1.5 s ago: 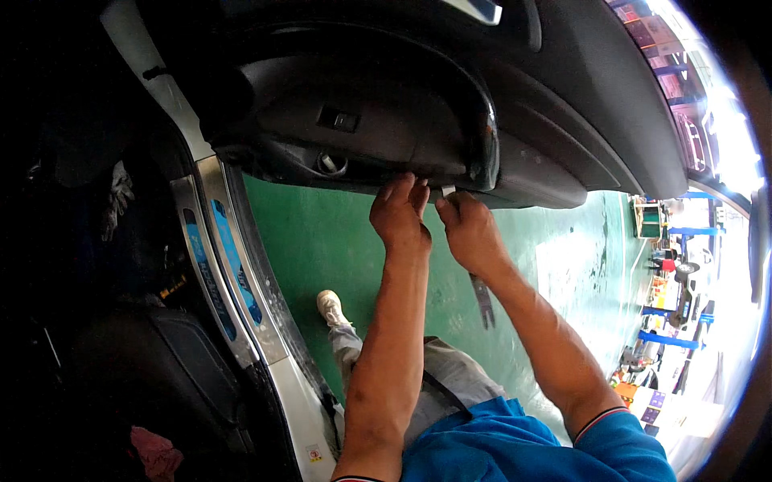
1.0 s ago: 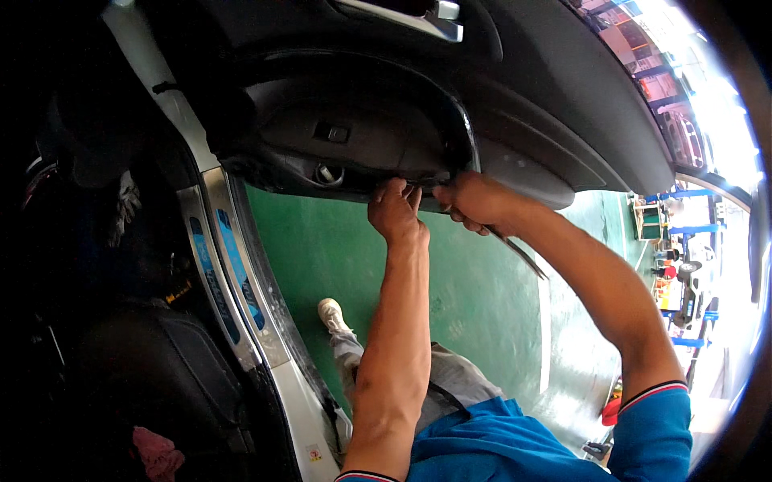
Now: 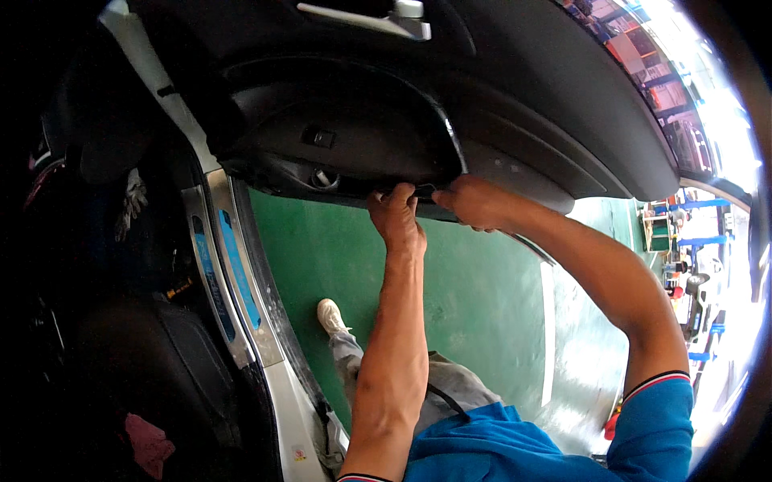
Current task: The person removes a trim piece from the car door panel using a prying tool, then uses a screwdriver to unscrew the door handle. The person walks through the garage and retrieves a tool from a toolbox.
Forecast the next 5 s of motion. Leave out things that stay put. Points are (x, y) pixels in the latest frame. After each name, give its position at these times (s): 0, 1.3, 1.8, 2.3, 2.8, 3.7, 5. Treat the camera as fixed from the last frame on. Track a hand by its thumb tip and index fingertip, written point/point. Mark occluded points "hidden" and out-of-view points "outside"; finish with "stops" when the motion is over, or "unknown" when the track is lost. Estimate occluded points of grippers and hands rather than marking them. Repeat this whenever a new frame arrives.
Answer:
metal pry tool: (511, 235) (481, 224) (471, 178) hidden hidden (470, 152) (539, 215)
curved glossy black trim piece: (434, 106) (434, 106) (434, 106) (434, 106) (395, 115) stops
left hand: (409, 186)/(390, 178) (398, 187)/(397, 174) (396, 189)/(395, 183) (405, 192)/(389, 191) (437, 155)/(404, 155) (449, 152)/(408, 142) (456, 156)/(402, 140)
right hand: (434, 195)/(459, 214) (486, 231)/(478, 244) (481, 195)/(486, 209) (476, 203)/(469, 205) (474, 194)/(470, 197) (487, 171)/(487, 176) (490, 180)/(479, 177)

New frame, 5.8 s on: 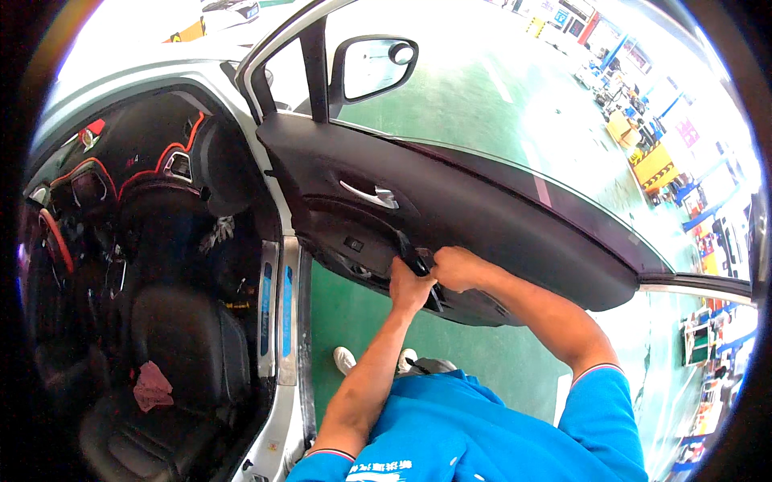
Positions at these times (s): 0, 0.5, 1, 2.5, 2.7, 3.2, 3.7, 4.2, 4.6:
metal pry tool: (484, 294) (473, 304) (423, 268) (295, 320) (270, 296) (259, 289) (248, 282) stops
curved glossy black trim piece: (402, 241) (405, 241) (394, 256) (240, 369) (223, 343) (221, 323) (286, 347) (303, 366) (290, 353)
small black clip: hidden hidden hidden (270, 375) (247, 350) (288, 350) (334, 348) (384, 343) (377, 342)
left hand: (440, 270)/(411, 259) (434, 268)/(409, 259) (430, 278)/(409, 267) (265, 392)/(268, 364) (239, 364)/(248, 341) (228, 337)/(240, 316) (294, 366)/(304, 339) (314, 384)/(321, 357) (300, 371)/(307, 346)
right hand: (445, 276)/(450, 279) (441, 279)/(442, 278) (429, 287)/(439, 284) (299, 325)/(301, 329) (269, 302)/(274, 303) (247, 335)/(237, 324) (316, 357)/(314, 346) (387, 346)/(383, 338) (380, 344)/(379, 336)

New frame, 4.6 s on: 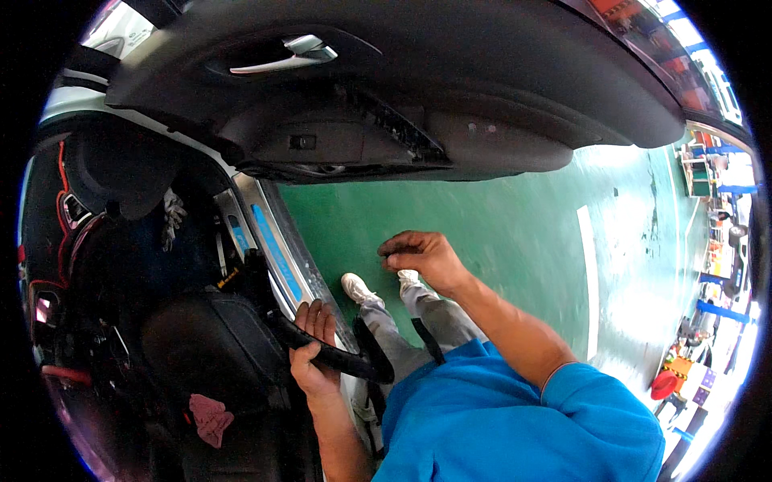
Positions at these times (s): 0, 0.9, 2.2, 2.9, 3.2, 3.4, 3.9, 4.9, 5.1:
curved glossy black trim piece: (289, 331) (272, 340) (282, 307) (286, 306) (280, 304) (276, 302) (274, 300) (282, 314) (295, 309)
small black clip: (385, 258) (392, 190) (399, 139) (403, 138) (404, 138) (404, 138) (406, 139) (333, 282) (320, 307)
left hand: (313, 346)/(306, 303) (294, 359)/(276, 313) (305, 332)/(293, 296) (312, 337)/(297, 293) (314, 346)/(294, 298) (312, 353)/(292, 301) (315, 356)/(290, 300) (320, 389)/(306, 320) (333, 384)/(322, 327)
right hand: (390, 260)/(384, 248) (398, 192)/(397, 179) (401, 146)/(412, 141) (406, 143)/(415, 138) (405, 144)/(417, 137) (405, 145)/(417, 138) (409, 146)/(421, 137) (344, 285)/(333, 272) (333, 312)/(322, 297)

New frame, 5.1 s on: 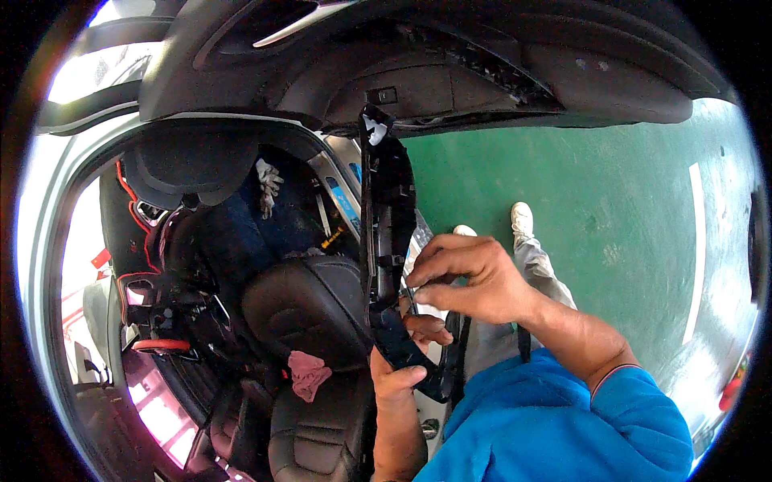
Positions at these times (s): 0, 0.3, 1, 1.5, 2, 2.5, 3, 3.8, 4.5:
curved glossy black trim piece: (386, 289) (400, 269) (404, 273) (399, 289) (359, 297) (355, 299) (355, 289) (291, 263) (279, 202)
small black clip: (410, 293) (401, 305) (405, 300) (415, 278) (441, 316) (426, 329) (486, 218) (518, 132) (487, 99)
left hand: (419, 373)/(417, 307) (432, 368)/(421, 313) (439, 360)/(429, 318) (424, 357)/(438, 315) (349, 337)/(380, 277) (358, 339)/(375, 280) (356, 333)/(373, 278) (291, 293)/(306, 261) (268, 212)/(290, 196)
right hand: (425, 299)/(413, 281) (422, 308)/(409, 290) (421, 303)/(415, 289) (426, 285)/(421, 268) (451, 320)/(440, 306) (438, 334)/(424, 312) (491, 229)/(484, 208) (521, 141)/(518, 121) (489, 106)/(499, 93)

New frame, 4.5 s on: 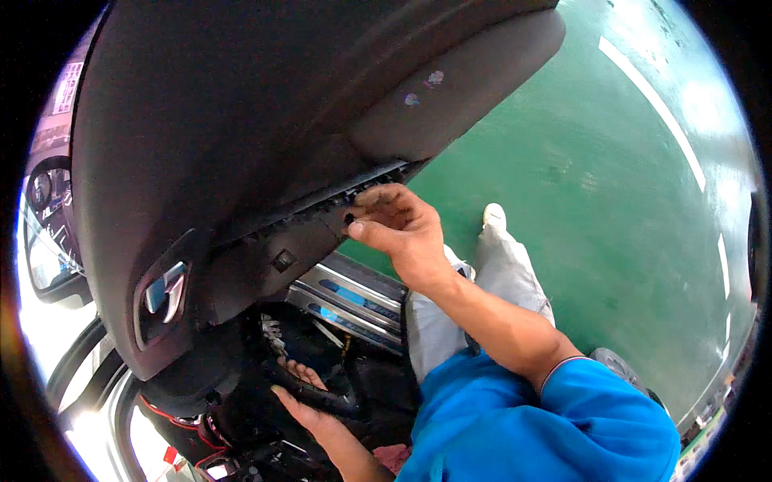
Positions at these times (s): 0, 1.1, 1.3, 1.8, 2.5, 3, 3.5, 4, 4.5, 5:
curved glossy black trim piece: (275, 374) (277, 373) (276, 372) (277, 372) (279, 369) (279, 375) (298, 390) (350, 409) (445, 324) (447, 326)
small black clip: (349, 221) (349, 232) (348, 233) (351, 223) (354, 211) (368, 227) (378, 239) (386, 249) (386, 249) (405, 257)
left hand: (272, 386)/(280, 362) (275, 385)/(284, 362) (275, 384)/(284, 362) (276, 384)/(285, 361) (278, 384)/(288, 360) (279, 386)/(289, 364) (299, 404)/(302, 380) (364, 414)/(359, 397) (426, 374)/(419, 362) (429, 381)/(425, 366)
right hand: (353, 229)/(356, 202) (352, 237)/(349, 218) (350, 238)/(345, 221) (348, 230)/(353, 203) (347, 222)/(354, 200) (385, 225)/(390, 206) (444, 262)/(442, 249) (473, 251)/(472, 248) (398, 241)/(396, 241) (411, 254)/(409, 251)

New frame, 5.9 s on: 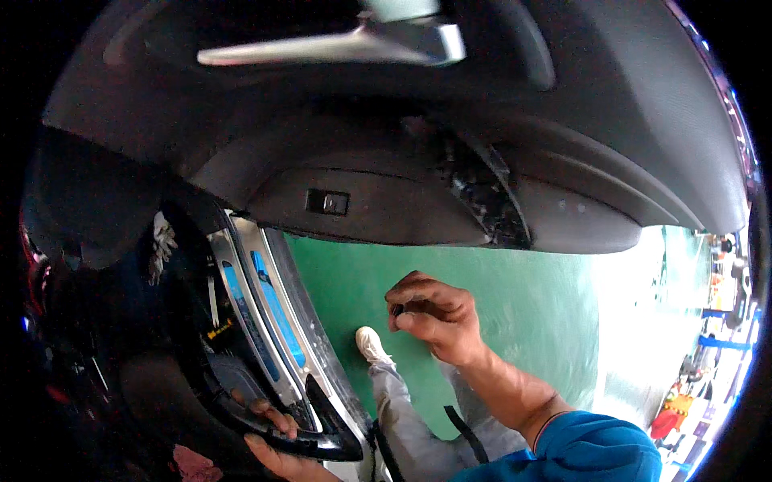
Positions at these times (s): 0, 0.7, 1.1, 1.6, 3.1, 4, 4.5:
curved glossy black trim piece: (229, 412) (201, 402) (195, 396) (184, 396) (181, 369) (193, 367) (193, 360)
small black clip: (398, 311) (447, 321) (465, 310) (461, 277) (495, 222) stops
left hand: (243, 433)/(251, 402) (222, 436)/(220, 392) (219, 438)/(217, 390) (207, 439)/(209, 389) (191, 403)/(196, 359) (204, 399)/(211, 355) (206, 396)/(212, 355)
right hand: (399, 321)/(388, 297) (443, 326)/(444, 307) (457, 316)/(458, 288) (454, 281)/(448, 261) (474, 228)/(494, 226) stops

